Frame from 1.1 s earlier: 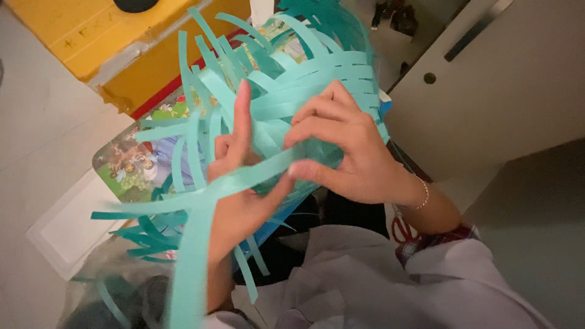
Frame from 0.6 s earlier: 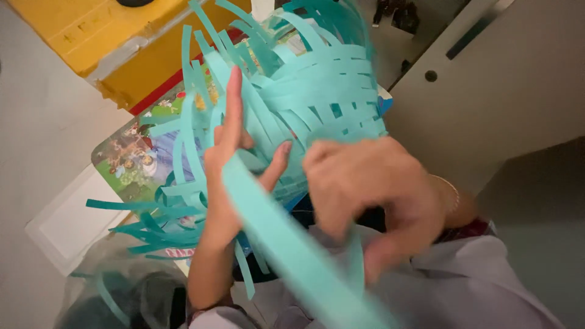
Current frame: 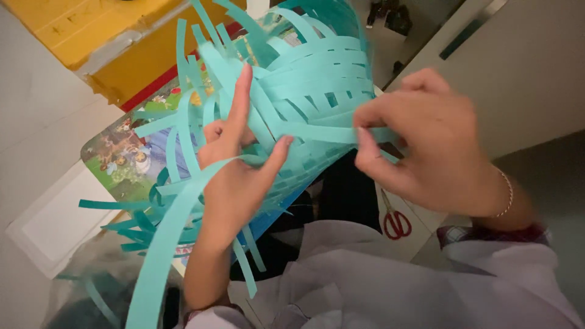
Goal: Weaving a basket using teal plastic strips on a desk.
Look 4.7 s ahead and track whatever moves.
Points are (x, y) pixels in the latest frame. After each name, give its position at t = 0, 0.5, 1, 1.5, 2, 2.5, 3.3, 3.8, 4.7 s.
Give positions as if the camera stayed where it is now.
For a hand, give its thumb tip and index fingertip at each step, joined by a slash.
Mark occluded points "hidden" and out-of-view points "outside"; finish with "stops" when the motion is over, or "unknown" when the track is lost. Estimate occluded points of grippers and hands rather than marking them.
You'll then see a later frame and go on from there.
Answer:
teal woven plastic basket: (279, 119) (259, 148) (253, 172) (244, 174) (249, 170) (259, 164) (260, 164) (258, 160) (248, 160)
long teal plastic strip: (206, 175) (216, 262) (245, 280) (262, 268) (275, 261) (270, 252) (249, 236) (236, 229) (227, 229)
left hand: (284, 142)/(244, 76) (278, 192)/(237, 162) (291, 222)/(260, 196) (292, 219)/(257, 187) (292, 213)/(262, 184) (296, 215)/(265, 178) (291, 223)/(268, 176) (288, 218)/(267, 172) (270, 213)/(258, 178)
right hand: (364, 128)/(360, 136) (372, 206)/(354, 192) (338, 251)/(312, 238) (335, 233)/(319, 233) (324, 208)/(319, 194) (330, 203)/(317, 197) (324, 208)/(317, 211) (305, 230)/(309, 221) (312, 214)/(291, 213)

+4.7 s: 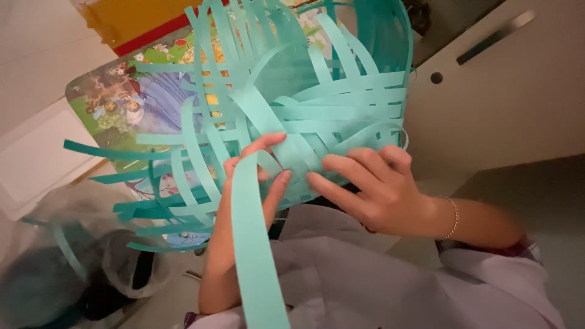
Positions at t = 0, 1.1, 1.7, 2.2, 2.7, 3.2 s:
teal woven plastic basket: (279, 114) (285, 119) (291, 118) (291, 113) (288, 109) (292, 102)
long teal plastic strip: (245, 183) (202, 198) (244, 216) (240, 199) (201, 195) (222, 158)
left hand: (287, 176)/(281, 138) (287, 184)/(244, 120) (294, 192)/(292, 190) (298, 180)/(292, 165) (277, 169)/(270, 175) (292, 149)/(269, 152)
right hand: (343, 179)/(317, 176) (341, 154)/(299, 167) (346, 158)/(317, 177) (313, 194)/(321, 184) (305, 170)/(316, 182) (304, 178)/(309, 156)

